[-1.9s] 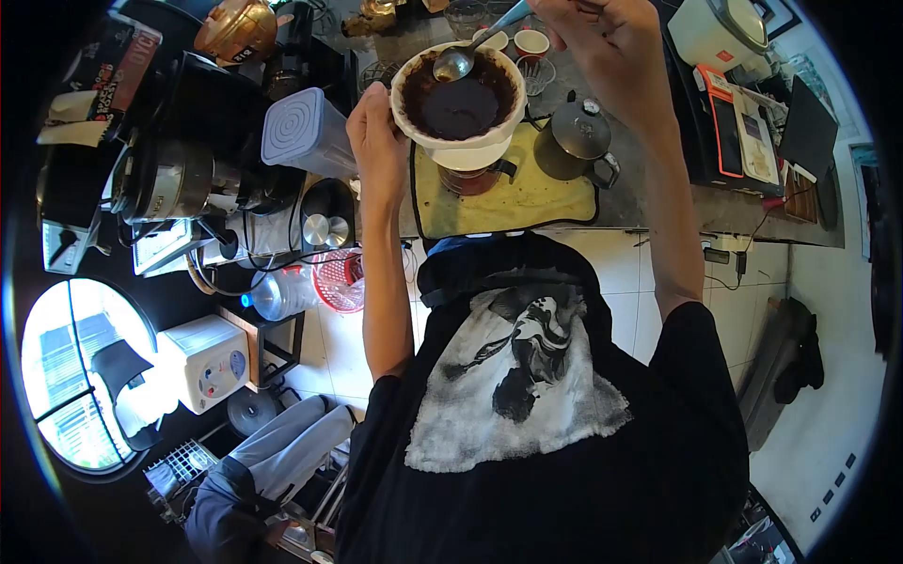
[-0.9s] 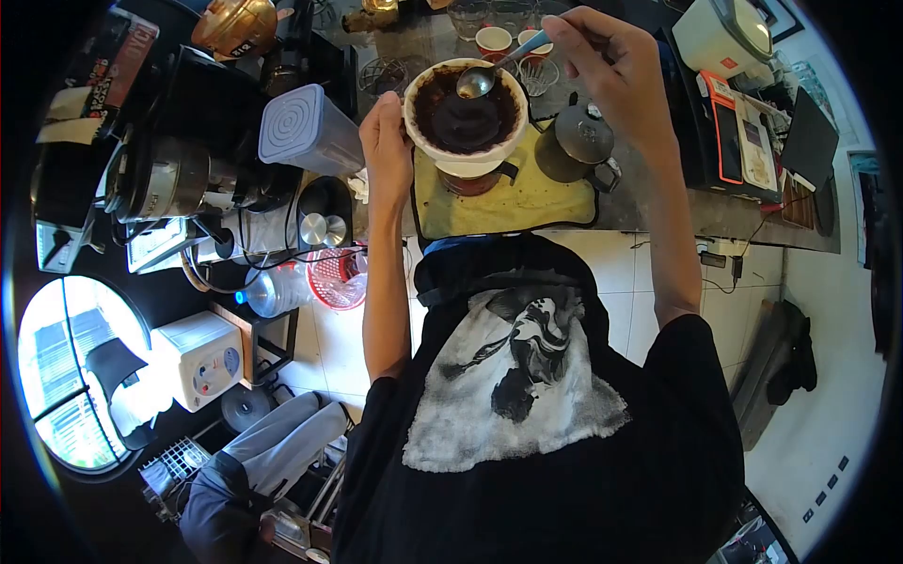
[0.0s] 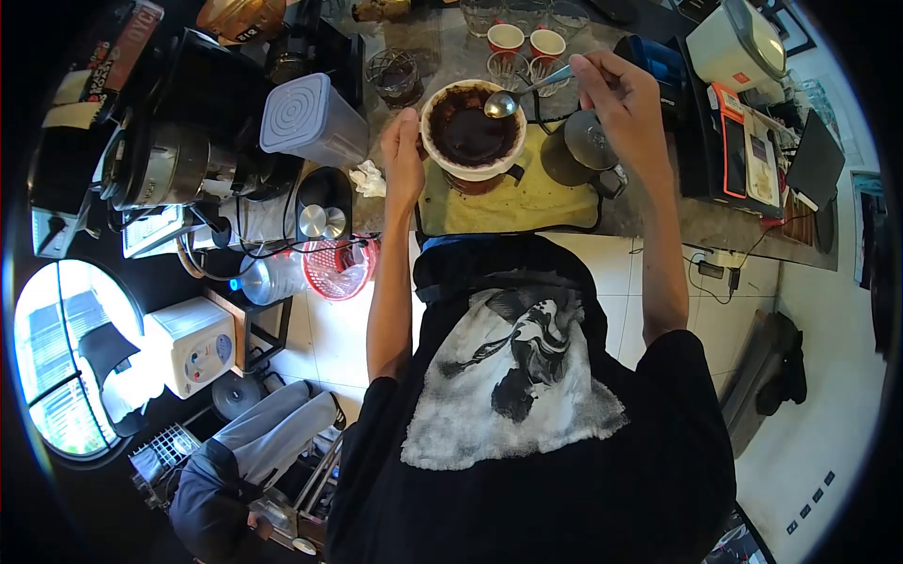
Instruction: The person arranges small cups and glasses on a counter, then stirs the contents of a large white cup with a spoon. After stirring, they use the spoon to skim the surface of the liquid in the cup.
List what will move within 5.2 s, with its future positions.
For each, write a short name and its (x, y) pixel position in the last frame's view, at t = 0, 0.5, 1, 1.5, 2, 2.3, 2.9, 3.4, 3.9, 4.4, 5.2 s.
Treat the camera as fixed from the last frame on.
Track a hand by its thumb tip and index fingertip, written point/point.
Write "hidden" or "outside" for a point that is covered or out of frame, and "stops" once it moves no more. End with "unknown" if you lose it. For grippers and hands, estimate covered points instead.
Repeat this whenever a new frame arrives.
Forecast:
metal spoon: (531, 89) (529, 92) (523, 92) (530, 100) (532, 97) (528, 93) (533, 85) (530, 97) (515, 104) (501, 98) (500, 105)
right hand: (573, 64)/(570, 75) (566, 68)/(561, 77) (562, 68)/(558, 75) (578, 66)/(569, 84) (570, 66)/(569, 85) (559, 64)/(561, 83) (570, 57)/(570, 64) (568, 70)/(570, 90) (553, 68)/(555, 94) (514, 78)/(528, 85) (506, 88)/(518, 88)

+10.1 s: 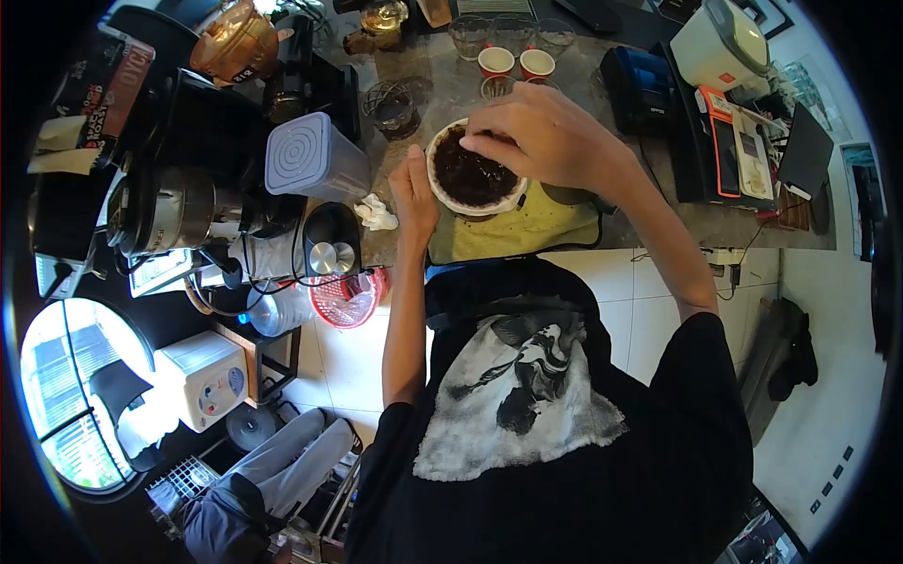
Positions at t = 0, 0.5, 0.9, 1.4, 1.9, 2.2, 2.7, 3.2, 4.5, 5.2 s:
metal spoon: (473, 151) (480, 142) (478, 142) (481, 149) (476, 147) (495, 134) (514, 144) (521, 138) (495, 174) (571, 135)
white coffee dripper cup with filter: (477, 166) (477, 166) (477, 166) (477, 166) (478, 165) (481, 166) (485, 165) (490, 165) (476, 167) (528, 164)
left hand: (413, 148)/(429, 173) (415, 149)/(429, 176) (415, 148)/(429, 174) (416, 147)/(429, 172) (417, 148)/(428, 173) (418, 148)/(429, 175) (421, 147)/(434, 176) (429, 147)/(441, 176) (415, 147)/(431, 175) (470, 142)/(481, 170)
right hand: (476, 144)/(488, 136) (483, 134)/(494, 131) (482, 136)/(491, 129) (486, 140)/(497, 134) (482, 139)/(496, 132) (502, 128)/(513, 119) (540, 118)/(547, 137) (536, 128)/(552, 129) (507, 178)/(517, 172) (584, 136)/(598, 138)

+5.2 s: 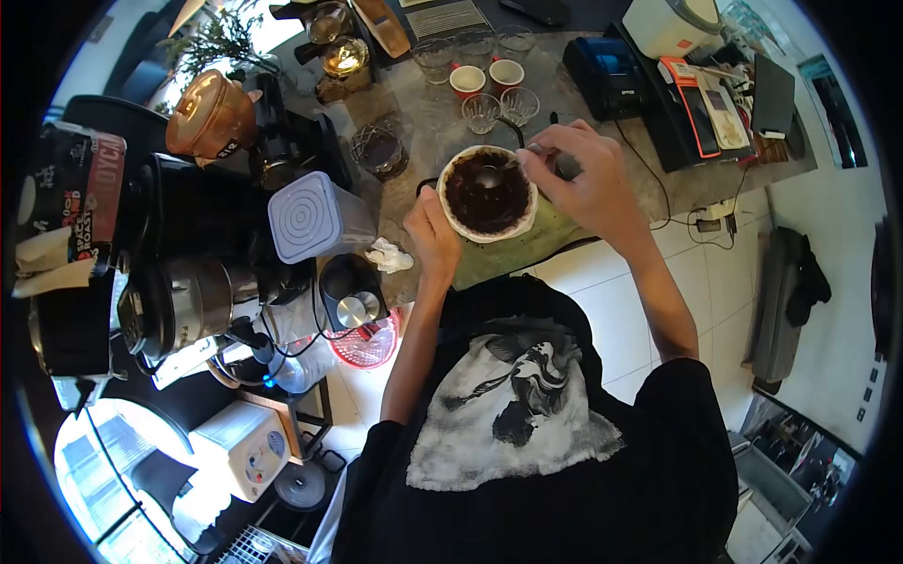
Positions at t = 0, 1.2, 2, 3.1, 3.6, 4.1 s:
metal spoon: (509, 165) (537, 180) (538, 192) (566, 181) (558, 185) (568, 179)
white coffee dripper cup with filter: (487, 193) (524, 194) (526, 199) (538, 204) stops
left hand: (428, 188)/(446, 210) (477, 182)/(483, 201) (479, 186)/(485, 204) (494, 189)/(502, 205) (493, 192)/(500, 209) (493, 193)/(497, 212)
right hand: (521, 162)/(536, 159) (551, 176)/(556, 168) (546, 186)/(551, 180) (584, 172)/(591, 165) (561, 178)/(567, 173) (582, 172)/(587, 170)

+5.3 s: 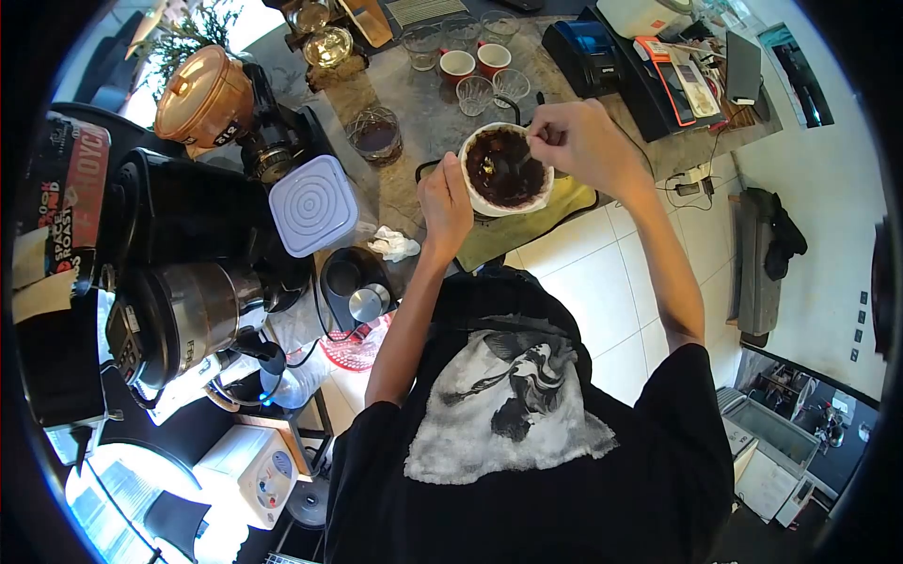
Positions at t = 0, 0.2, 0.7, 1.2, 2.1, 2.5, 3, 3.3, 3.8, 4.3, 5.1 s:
metal spoon: (526, 157) (526, 156) (532, 164) (516, 172) (453, 183) (421, 193) (402, 194) (400, 209) (395, 217) (390, 224) (402, 227)
white coffee dripper cup with filter: (505, 169) (506, 168) (506, 170) (499, 174) (422, 216) (402, 227) (397, 231) (396, 230) (399, 228) (404, 228) (412, 221)
left hand: (452, 159)/(461, 178) (452, 157)/(462, 176) (451, 161)/(461, 181) (445, 165)/(455, 182) (354, 206)/(383, 223) (334, 216)/(367, 237) (330, 220)/(360, 242) (330, 221)/(364, 237) (333, 215)/(368, 235) (334, 218)/(369, 236) (345, 212)/(376, 234)
right hand: (536, 141)/(541, 138) (539, 142)/(542, 139) (545, 148)/(553, 149) (525, 170)/(519, 166) (443, 133)/(455, 145) (404, 158)/(420, 162) (390, 166)/(398, 164) (390, 177)/(402, 178) (390, 204)/(394, 191) (395, 212)/(394, 199) (408, 217)/(411, 202)

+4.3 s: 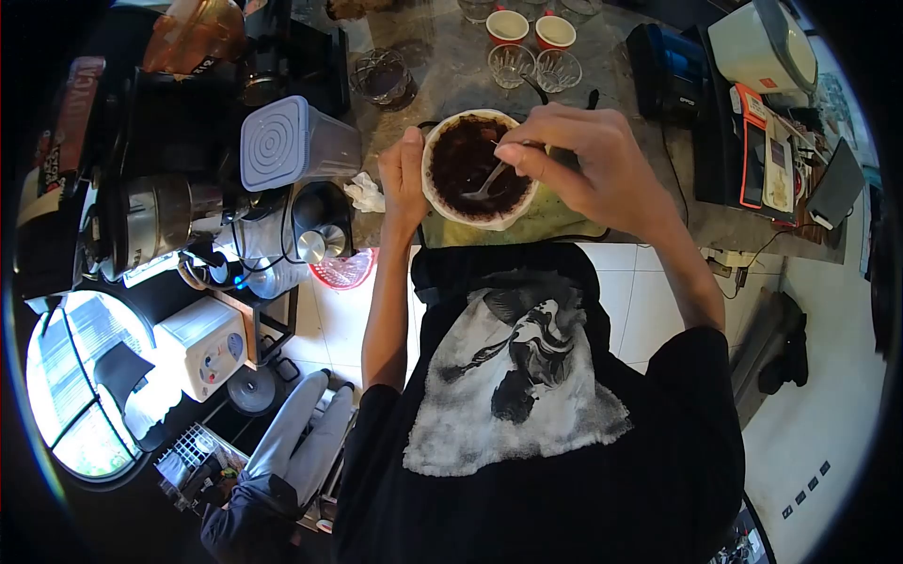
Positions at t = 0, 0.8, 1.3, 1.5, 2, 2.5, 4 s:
metal spoon: (497, 171) (509, 180) (521, 177) (530, 179) (528, 170) (544, 161) (542, 152)
white coffee dripper cup with filter: (481, 169) (494, 166) (505, 165) stops
left hand: (410, 128)/(437, 161) (427, 127)/(446, 162) (437, 126)/(458, 156) (442, 125)/(464, 155) (446, 125)/(472, 155) (437, 123)/(454, 155) (440, 122)/(454, 154)
right hand: (511, 161)/(510, 145) (522, 174)/(530, 158) (527, 173)/(532, 161) (544, 176)/(551, 164) (536, 166)/(542, 152) (571, 158)/(568, 145) (585, 124)/(573, 146)

